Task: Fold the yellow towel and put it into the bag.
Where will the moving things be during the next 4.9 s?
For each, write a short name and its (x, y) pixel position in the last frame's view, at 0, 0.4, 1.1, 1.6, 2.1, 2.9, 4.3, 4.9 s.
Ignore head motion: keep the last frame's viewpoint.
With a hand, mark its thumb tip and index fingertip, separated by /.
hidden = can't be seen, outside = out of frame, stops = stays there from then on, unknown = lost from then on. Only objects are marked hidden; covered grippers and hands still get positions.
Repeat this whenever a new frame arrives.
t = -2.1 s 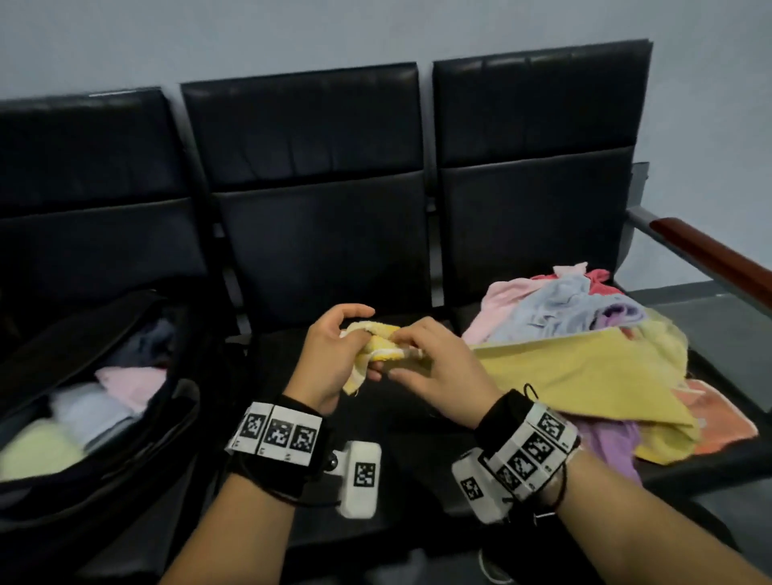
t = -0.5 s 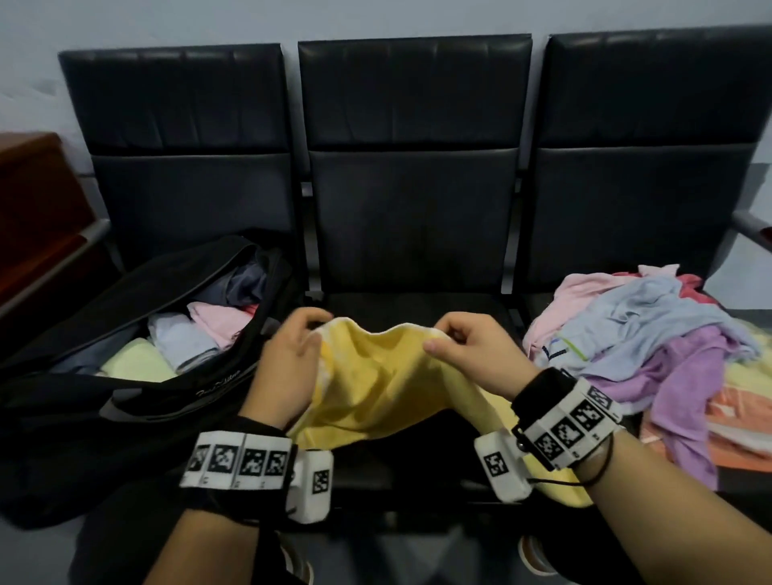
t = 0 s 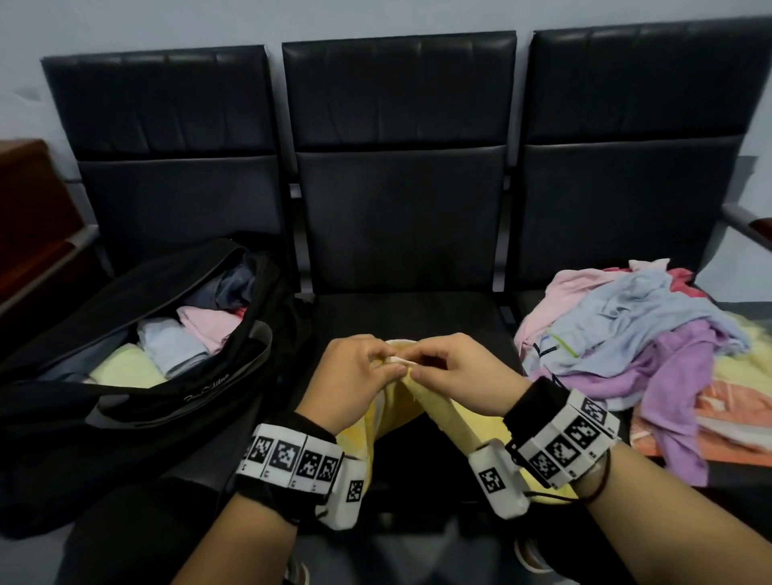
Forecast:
yellow towel: (434, 413) (398, 388) (407, 383) (405, 416) (397, 426) (349, 377) (396, 281) (402, 422)
left hand: (406, 365)/(404, 359) (303, 311)/(302, 315) (364, 295)/(378, 292) (382, 334)/(377, 317) (384, 358)/(403, 336) (269, 289)/(280, 269) (240, 207)/(257, 197) (286, 422)/(299, 423)
right hand: (406, 370)/(388, 361) (460, 385)/(465, 388) (461, 324)/(437, 316) (397, 350)/(395, 348) (383, 352)/(390, 348) (455, 392)/(465, 384) (528, 171)/(522, 165) (505, 395)/(504, 396)

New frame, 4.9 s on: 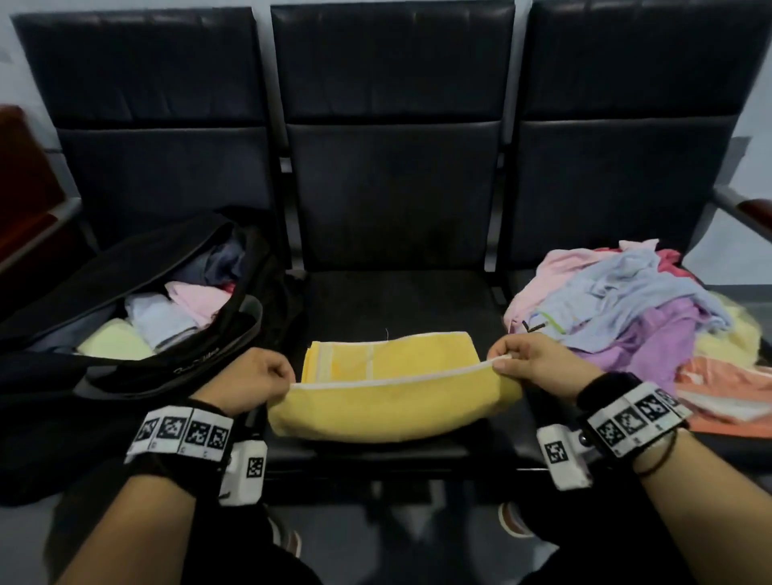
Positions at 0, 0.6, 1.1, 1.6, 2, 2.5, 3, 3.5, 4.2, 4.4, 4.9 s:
yellow towel: (392, 392) (398, 397) (396, 399) (414, 399) (377, 395) (361, 400) (355, 397) (357, 399) (361, 386) (364, 385) (377, 398)
left hand: (277, 392)/(290, 392) (303, 357)/(313, 351) (312, 387)/(310, 372) (326, 405)/(331, 390) (333, 382)/(342, 382) (347, 403)/(342, 372) (319, 422)/(327, 400) (339, 418)/(340, 411) (340, 417)/(345, 409) (338, 411)/(338, 402) (343, 386)/(335, 393)
right hand: (493, 366)/(492, 366) (486, 346)/(485, 346) (475, 372)/(489, 370) (496, 375)/(500, 379) (417, 360)/(411, 347) (378, 383)/(371, 367) (376, 441)/(363, 425) (399, 433)/(376, 424) (397, 415)/(389, 401) (398, 394)/(398, 389) (407, 378)/(411, 378)

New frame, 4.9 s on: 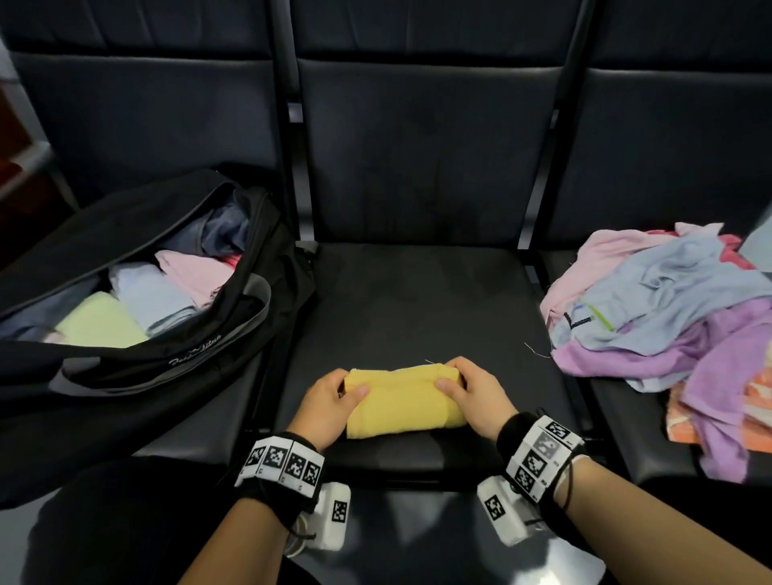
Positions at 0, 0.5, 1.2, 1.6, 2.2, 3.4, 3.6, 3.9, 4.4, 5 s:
yellow towel: (403, 402) (401, 404) (407, 427) (312, 354) (77, 250) (14, 325) (36, 316) outside outside outside
black duffel bag: (142, 326) (142, 326) (142, 326) (142, 326) (142, 326) (185, 320) (171, 314) (130, 306) (128, 301) (142, 303)
left hand: (364, 386)/(356, 394) (361, 390)/(348, 385) (422, 420)/(425, 366) (342, 344)/(335, 310) outside outside outside outside outside outside
right hand: (437, 380)/(443, 381) (428, 382)/(431, 371) (404, 393)/(401, 365) (338, 333)/(341, 267) (124, 262)/(130, 225) (42, 331)/(62, 322) (63, 321)/(88, 312) (3, 335)/(31, 323) outside outside

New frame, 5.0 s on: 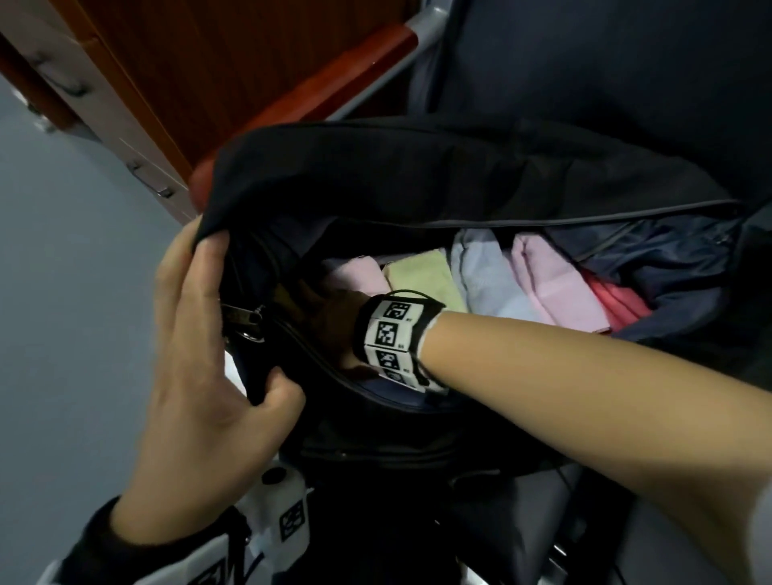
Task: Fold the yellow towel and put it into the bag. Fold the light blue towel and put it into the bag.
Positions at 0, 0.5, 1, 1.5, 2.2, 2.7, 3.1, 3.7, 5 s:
yellow towel: (296, 302) (339, 326) hidden hidden hidden hidden hidden hidden hidden
black duffel bag: (482, 296) (475, 306) (452, 311) stops
left hand: (291, 359)/(235, 225) (320, 331)/(295, 228) outside outside outside unknown
right hand: (315, 350)/(286, 300) (428, 310)/(417, 266) outside outside outside unknown

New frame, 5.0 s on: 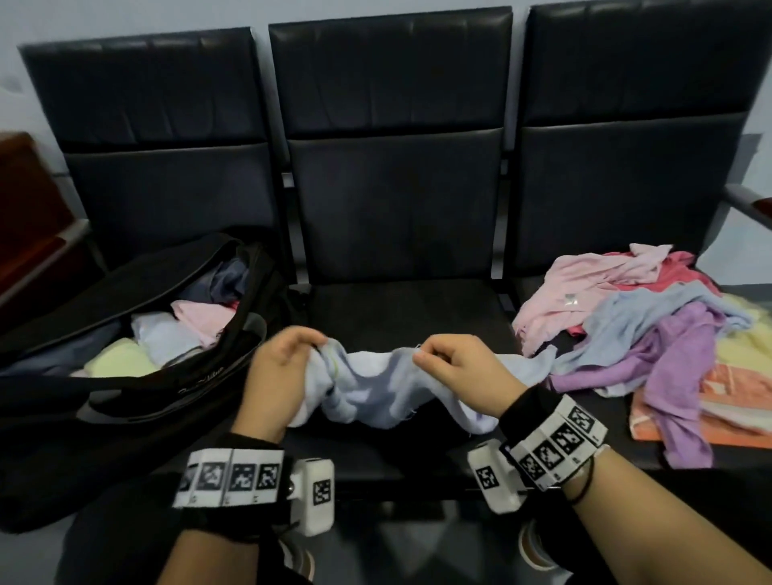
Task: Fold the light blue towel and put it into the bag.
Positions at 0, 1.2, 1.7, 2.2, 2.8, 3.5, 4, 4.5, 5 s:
light blue towel with stripes: (392, 386) (376, 371) (406, 408) (406, 429) (391, 412) (338, 377) (359, 328) (368, 333) (379, 262)
left hand: (302, 356)/(322, 345) (274, 294)/(279, 298) (381, 357)/(390, 339) (392, 380)/(411, 363) (360, 360)/(374, 349) (251, 303)/(259, 284) (202, 268)/(208, 247) (192, 251)/(201, 231) (218, 230)/(224, 218)
right hand: (414, 354)/(423, 372) (470, 347)/(458, 338) (409, 375)/(408, 377) (392, 378)/(398, 379) (408, 410)/(414, 407) (453, 388)/(454, 387) (494, 264)/(498, 262) (522, 213)/(519, 211) (522, 201)/(519, 197)

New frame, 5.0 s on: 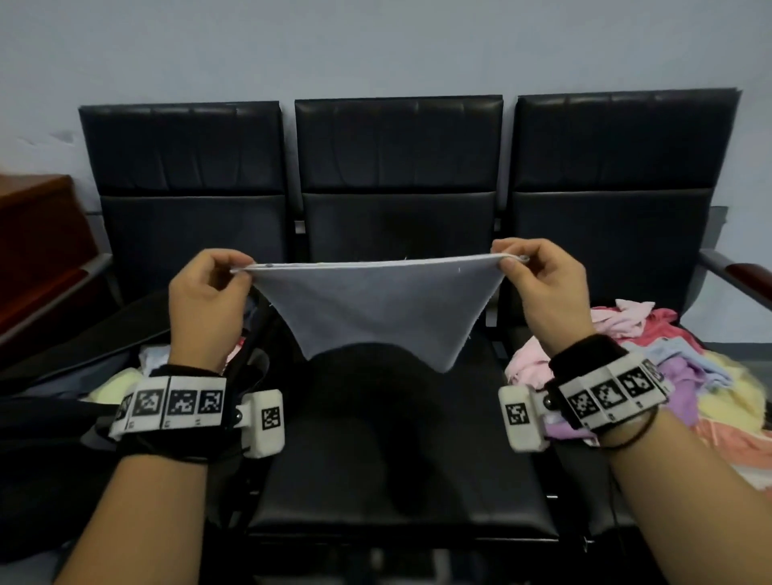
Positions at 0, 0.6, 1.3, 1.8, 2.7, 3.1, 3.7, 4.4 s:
light blue towel with stripes: (380, 308) (386, 475) (386, 460) (400, 461) (373, 462) (363, 458) (364, 444) (367, 444)
left hand: (241, 273)/(249, 263) (274, 449)/(284, 446) (296, 425)/(297, 406) (305, 469)/(317, 459) (350, 465)/(345, 433) (321, 473)/(334, 436) (376, 503)/(372, 485) (330, 479)/(342, 474)
right hand: (505, 260)/(503, 257) (487, 431)/(489, 433) (467, 406)/(472, 395) (484, 444)/(496, 448) (388, 444)/(382, 427) (389, 476)/(373, 462) (401, 494)/(384, 485) (407, 471)/(396, 466)

